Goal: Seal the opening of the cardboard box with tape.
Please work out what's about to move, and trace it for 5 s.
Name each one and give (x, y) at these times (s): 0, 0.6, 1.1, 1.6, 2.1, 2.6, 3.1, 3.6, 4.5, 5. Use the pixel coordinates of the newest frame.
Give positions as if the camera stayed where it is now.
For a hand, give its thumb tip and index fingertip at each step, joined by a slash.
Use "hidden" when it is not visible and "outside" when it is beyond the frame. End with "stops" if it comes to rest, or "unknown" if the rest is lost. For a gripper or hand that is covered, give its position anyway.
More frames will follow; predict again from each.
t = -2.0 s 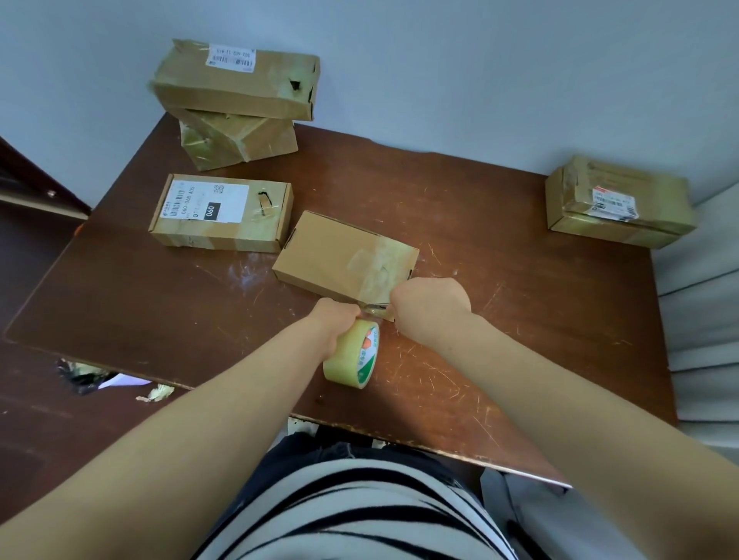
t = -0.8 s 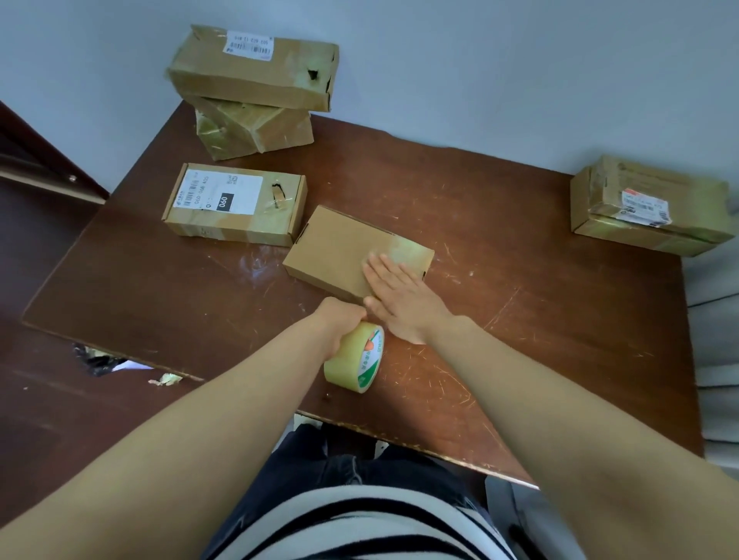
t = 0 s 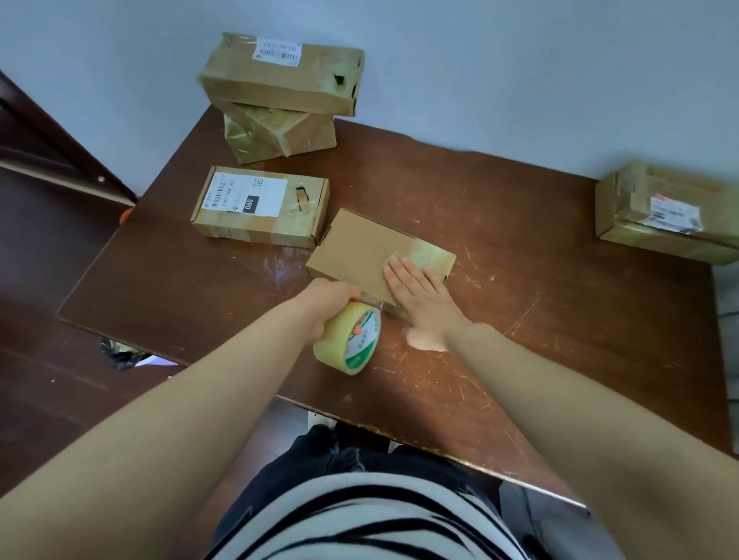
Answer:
cardboard box with taped end and white label: (379, 261) (379, 261) (379, 261) (379, 261) (379, 261) (379, 261) (379, 261) (381, 263) (384, 272) (457, 239)
roll of clear yellowish packing tape: (349, 338) (425, 294) (466, 294) (475, 298) (503, 299) (533, 330) (603, 341) (627, 350) stops
left hand: (363, 300)/(362, 303) (441, 256)/(447, 249) (486, 239)/(484, 250) (492, 239)/(494, 250) (508, 253)/(514, 258) (573, 283)/(567, 299) (579, 282)/(587, 279) (416, 273)/(421, 224) (373, 263)/(329, 214) (423, 175)/(396, 166)
right hand: (407, 320)/(386, 263) (459, 248)/(453, 252) (504, 256)/(501, 247) (514, 263)/(517, 252) (541, 262)/(528, 266) (582, 295)/(575, 300) (594, 338)/(598, 335) (563, 330)/(592, 295) (432, 271)/(451, 280) (495, 234)/(522, 238)

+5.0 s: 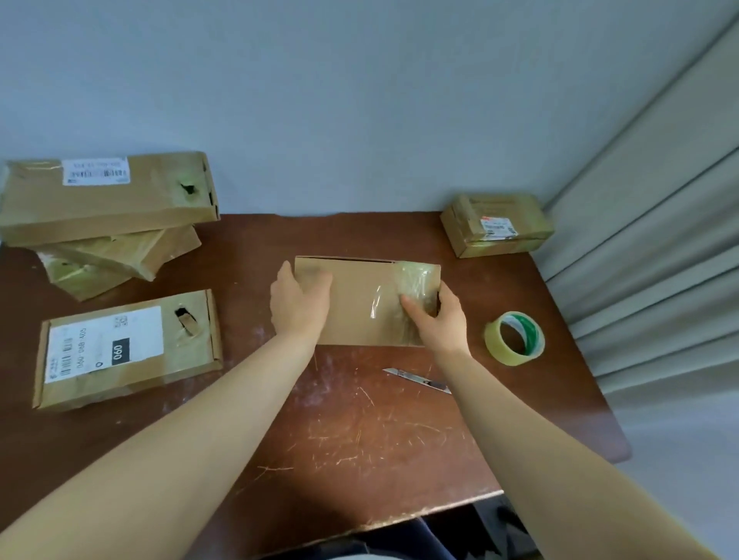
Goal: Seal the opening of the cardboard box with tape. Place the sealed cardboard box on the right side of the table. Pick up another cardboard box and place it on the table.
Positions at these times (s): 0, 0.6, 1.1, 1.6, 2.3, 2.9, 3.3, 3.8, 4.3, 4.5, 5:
cardboard box with taped end and white label: (365, 301) (478, 269) (511, 230) (519, 204) stops
flat cardboard box with torn hole and 090 label: (127, 348) (127, 348) (127, 348) (127, 348) (127, 348) (127, 348) (144, 342) (209, 388) (208, 399) stops
left hand: (320, 264)/(287, 257) (453, 243)/(438, 243) (490, 234)/(472, 212) (520, 229)/(513, 194) (433, 248)/(401, 233) (120, 358)/(91, 339) (50, 396)/outside (154, 414)/(129, 460) (267, 362)/(249, 338) (261, 343)/(253, 350) (251, 338)/(241, 356)
right hand: (400, 294)/(418, 285) (541, 262)/(545, 265) (581, 245)/(582, 238) (578, 217)/(581, 208) (493, 243)/(476, 223) (275, 332)/(255, 322) (219, 347)/(196, 311) (268, 347)/(265, 339) (278, 363)/(282, 350) (276, 359)/(278, 348) (275, 358)/(277, 350)

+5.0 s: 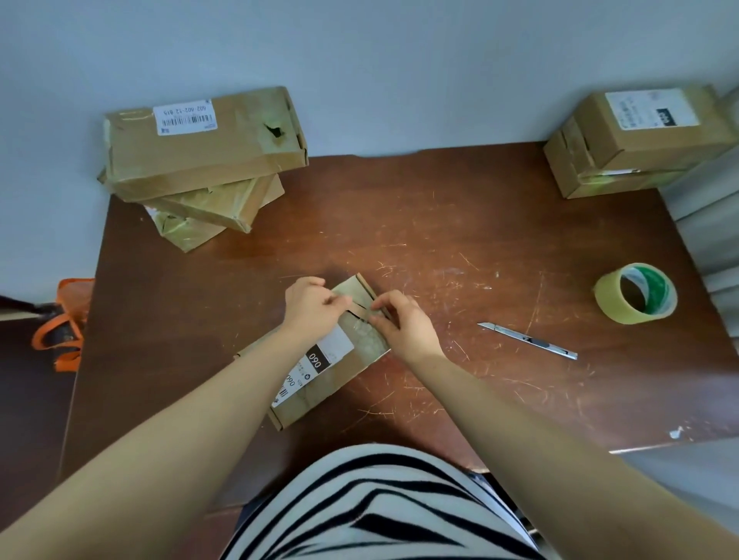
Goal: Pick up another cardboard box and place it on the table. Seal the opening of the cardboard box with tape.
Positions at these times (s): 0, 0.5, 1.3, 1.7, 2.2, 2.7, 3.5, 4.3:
left hand: (346, 294)/(336, 311) (344, 293)/(339, 294) (339, 299)/(342, 300) (337, 302)/(339, 298) (339, 299)/(333, 289) (341, 302)/(337, 291) (343, 300)/(340, 290) (434, 265)/(443, 254)
right hand: (371, 315)/(371, 307) (368, 318)/(371, 310) (349, 333)/(350, 291) (348, 334)/(348, 291) (348, 334)/(348, 291) (348, 333)/(348, 290) (349, 334)/(350, 291) (533, 299)/(540, 272)

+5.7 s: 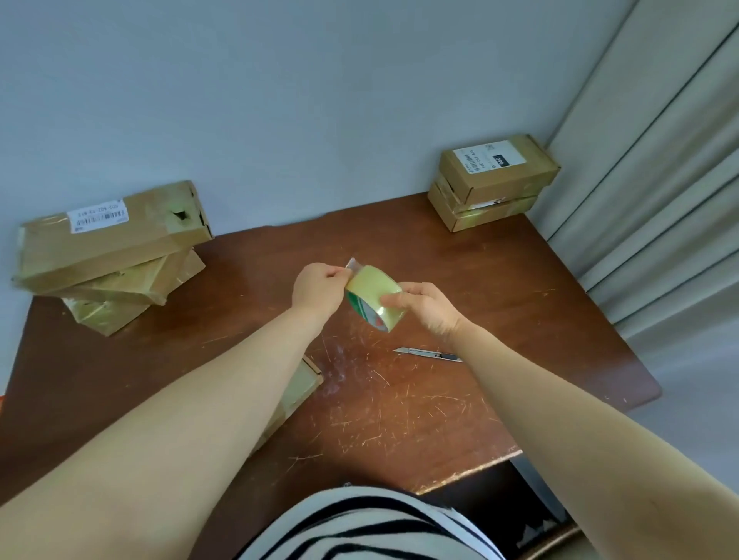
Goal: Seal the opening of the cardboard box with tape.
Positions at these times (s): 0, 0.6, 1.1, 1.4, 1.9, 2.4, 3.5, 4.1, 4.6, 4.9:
roll of clear yellowish packing tape: (375, 298) (422, 308) (496, 313) (486, 293) (457, 299) stops
silver utility knife: (434, 354) (434, 354) (434, 354) (434, 354) (434, 354) (450, 369) (426, 365) (423, 367) stops
short strip of clear tape: hidden hidden hidden hidden hidden hidden (352, 294) (308, 317) (276, 357) (273, 357)
left hand: (345, 269)/(352, 277) (335, 273)/(330, 282) (353, 290)/(348, 296) (347, 315)/(339, 322) (349, 316)/(347, 322) (354, 317)/(346, 319) (328, 283)/(335, 294) (289, 310)/(289, 321) (256, 342)/(255, 351) (255, 342)/(251, 352)
right hand: (378, 299)/(376, 307) (414, 290)/(423, 309) (455, 295)/(474, 300) (451, 301)/(453, 291) (387, 340)/(405, 308) (440, 364)/(435, 351) (427, 372)/(429, 353) (332, 314)/(333, 324) (291, 358)/(291, 375) (289, 358)/(285, 379)

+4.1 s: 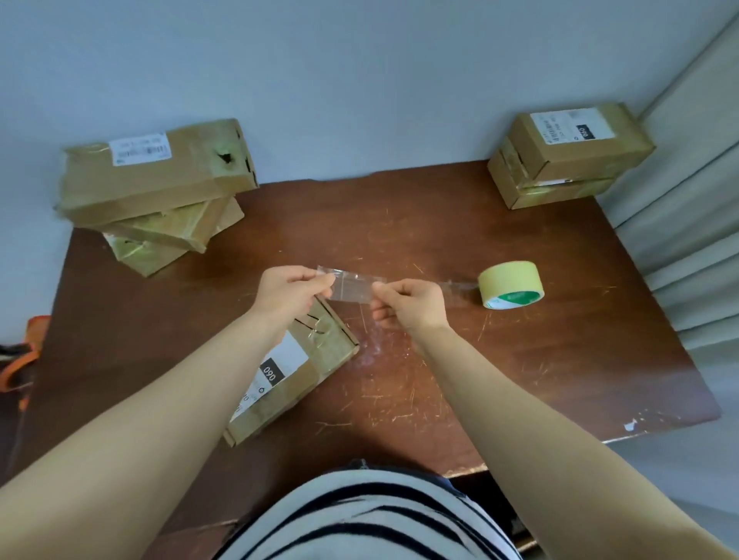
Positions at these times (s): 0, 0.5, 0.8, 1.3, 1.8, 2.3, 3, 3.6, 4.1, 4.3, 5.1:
short strip of clear tape: (351, 286) (314, 323) stops
left hand: (331, 276)/(330, 288) (292, 305)/(291, 315) (291, 305)/(286, 315) (294, 303)/(287, 310) (292, 305)/(289, 307) (276, 289)/(269, 282) (295, 305)/(297, 287) (293, 299)/(292, 308) (305, 318)/(295, 294) (310, 305)/(293, 291) (312, 312)/(306, 292)
right hand: (377, 287)/(377, 298) (329, 327)/(328, 345) (325, 326)/(320, 347) (324, 326)/(322, 355) (290, 366)/(298, 314) (289, 370)/(299, 316) (289, 370)/(305, 314) (302, 353)/(315, 308) (290, 366)/(319, 307) stops

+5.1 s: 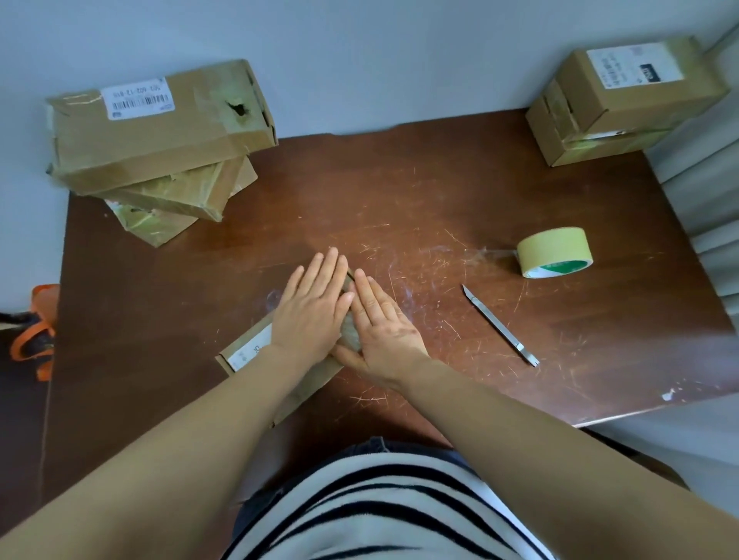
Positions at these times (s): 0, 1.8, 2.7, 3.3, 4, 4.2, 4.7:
roll of clear yellowish packing tape: (554, 253) (570, 262) (527, 273) (414, 350) (411, 384) (413, 386) (406, 372)
left hand: (348, 286)/(337, 263) (400, 239)/(396, 226) (437, 254)/(428, 292) (314, 239)/(321, 246) (306, 254)/(309, 259) (310, 259)/(314, 266) (315, 261)/(314, 267)
right hand: (328, 342)/(350, 280) (521, 265)/(527, 258) (468, 250)/(479, 251) (368, 309)/(367, 285) (384, 335)/(384, 342) (385, 340)/(383, 346) (392, 338)/(389, 348)

